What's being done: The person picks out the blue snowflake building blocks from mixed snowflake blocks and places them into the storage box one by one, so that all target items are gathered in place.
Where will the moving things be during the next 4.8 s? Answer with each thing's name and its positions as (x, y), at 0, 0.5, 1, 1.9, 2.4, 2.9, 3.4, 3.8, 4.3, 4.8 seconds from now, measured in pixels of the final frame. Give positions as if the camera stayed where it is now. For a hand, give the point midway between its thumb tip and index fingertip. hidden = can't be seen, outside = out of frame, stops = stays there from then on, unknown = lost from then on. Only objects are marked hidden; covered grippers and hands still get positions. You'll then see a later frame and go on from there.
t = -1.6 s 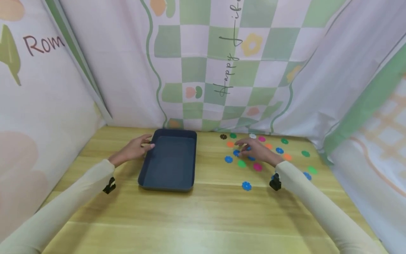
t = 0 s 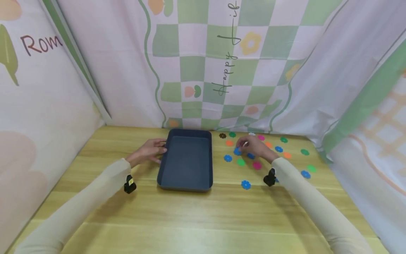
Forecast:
blue snowflake block: (237, 151) (227, 137) (209, 136) (183, 138) (176, 139) stops
right hand: (246, 149) (237, 136) (220, 134) (195, 136) (187, 138) (187, 138) (195, 132) (206, 131) (222, 135) (236, 144)

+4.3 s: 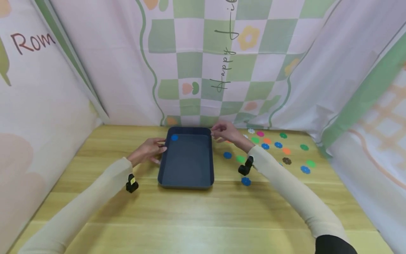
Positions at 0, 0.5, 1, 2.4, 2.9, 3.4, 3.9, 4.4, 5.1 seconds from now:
blue snowflake block: (227, 155) (227, 155) (227, 154) (227, 152) (222, 141) (210, 139) (194, 142) (180, 147) (173, 145)
right hand: (221, 132) (235, 141) (235, 153) (237, 149) (232, 139) (220, 138) (205, 139) (190, 145) (184, 144)

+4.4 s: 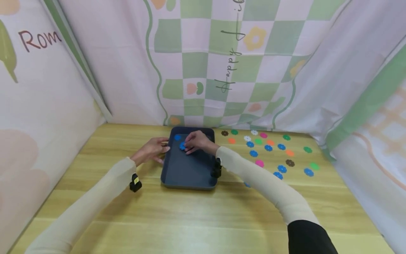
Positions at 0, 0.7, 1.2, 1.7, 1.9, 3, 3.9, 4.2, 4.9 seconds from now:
right hand: (193, 145) (187, 145) (189, 143) (196, 137) (201, 136) (233, 135) (256, 139) (260, 141) (260, 145)

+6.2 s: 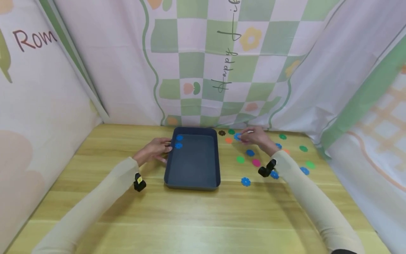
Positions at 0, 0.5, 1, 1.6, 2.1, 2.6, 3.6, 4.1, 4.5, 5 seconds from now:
blue snowflake block: (237, 137) (217, 140) (201, 139) (183, 153) (178, 154) stops
right hand: (248, 135) (229, 138) (211, 137) (194, 152) (190, 154) (190, 152) (212, 145) (230, 141) (244, 144) (257, 147)

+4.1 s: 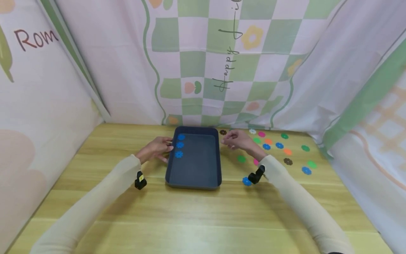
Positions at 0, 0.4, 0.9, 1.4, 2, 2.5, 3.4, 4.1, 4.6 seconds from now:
blue snowflake block: (252, 152) (252, 152) (252, 152) (252, 152) (251, 152) (251, 151) (229, 141) (203, 147) (184, 156)
right hand: (231, 141) (245, 143) (258, 147) (261, 149) (261, 154) (261, 151) (240, 139) (213, 147) (196, 154)

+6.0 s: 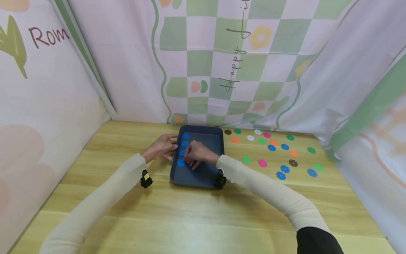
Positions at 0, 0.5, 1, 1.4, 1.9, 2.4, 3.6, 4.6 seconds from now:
blue snowflake block: (251, 182) (251, 182) (251, 182) (251, 182) (251, 182) (251, 182) (244, 168) (212, 152)
right hand: (194, 160) (206, 152) (220, 151) (237, 156) (250, 167) (256, 179) (252, 173) (223, 152)

